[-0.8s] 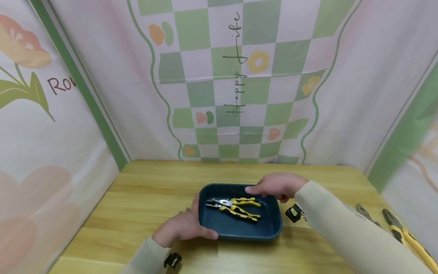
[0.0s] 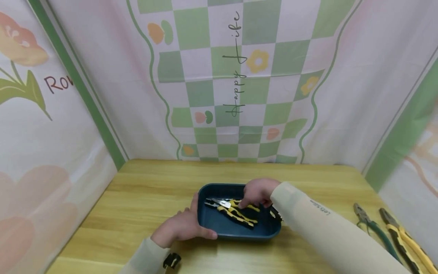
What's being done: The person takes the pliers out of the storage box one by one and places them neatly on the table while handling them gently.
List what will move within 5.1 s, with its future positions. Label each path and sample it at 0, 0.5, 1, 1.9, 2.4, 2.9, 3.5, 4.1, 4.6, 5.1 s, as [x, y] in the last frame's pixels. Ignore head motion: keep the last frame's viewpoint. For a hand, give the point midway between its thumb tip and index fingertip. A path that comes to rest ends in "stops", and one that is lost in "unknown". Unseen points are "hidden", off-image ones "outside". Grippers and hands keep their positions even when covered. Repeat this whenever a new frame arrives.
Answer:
yellow and black needle-nose pliers: [233, 206] [233, 209] [233, 210] [235, 202] [240, 188] [257, 171] [286, 172] [294, 202] [292, 209] [292, 210]
right hand: [252, 206] [251, 210] [253, 213] [259, 205] [265, 195] [275, 181] [303, 185] [317, 211] [310, 215] [300, 222]

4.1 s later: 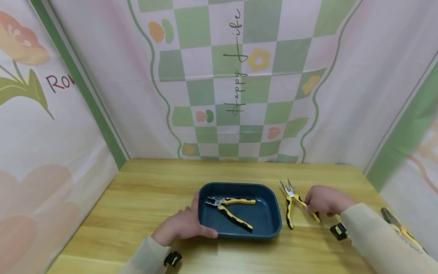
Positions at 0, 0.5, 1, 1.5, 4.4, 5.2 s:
yellow and black needle-nose pliers: [295, 201] [293, 208] [293, 210] [295, 212] hidden [348, 218]
right hand: [318, 210] [311, 215] [300, 221] [300, 207] [335, 201] [264, 195]

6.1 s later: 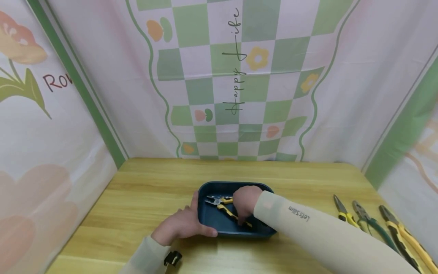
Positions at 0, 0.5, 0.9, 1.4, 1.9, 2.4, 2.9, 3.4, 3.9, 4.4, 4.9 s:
yellow and black combination pliers: [227, 205] [227, 207] [227, 207] [227, 208] [228, 209] [228, 209] [229, 208] [229, 204] [239, 187] [259, 169] [291, 167]
right hand: [249, 218] [251, 219] [248, 214] [250, 212] [249, 211] [248, 213] [248, 209] [253, 204] [262, 192] [278, 180] [311, 179]

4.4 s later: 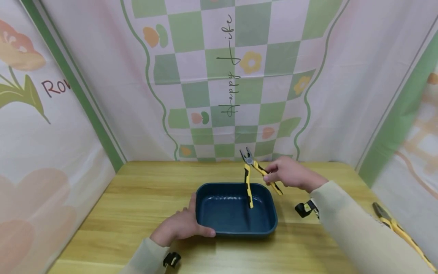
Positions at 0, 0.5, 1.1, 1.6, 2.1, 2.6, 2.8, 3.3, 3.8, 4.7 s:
yellow and black combination pliers: [255, 170] [286, 167] [298, 201] [292, 210] [293, 212] [302, 214] [311, 214] [323, 216] stops
dark blue storage box: [236, 210] [236, 210] [236, 210] [236, 210] [236, 210] [236, 210] [236, 210] [237, 211] [237, 211] [242, 224]
right hand: [273, 180] [305, 178] [316, 201] [311, 215] [299, 215] [308, 228] [317, 228] [327, 229] [327, 230] [330, 231]

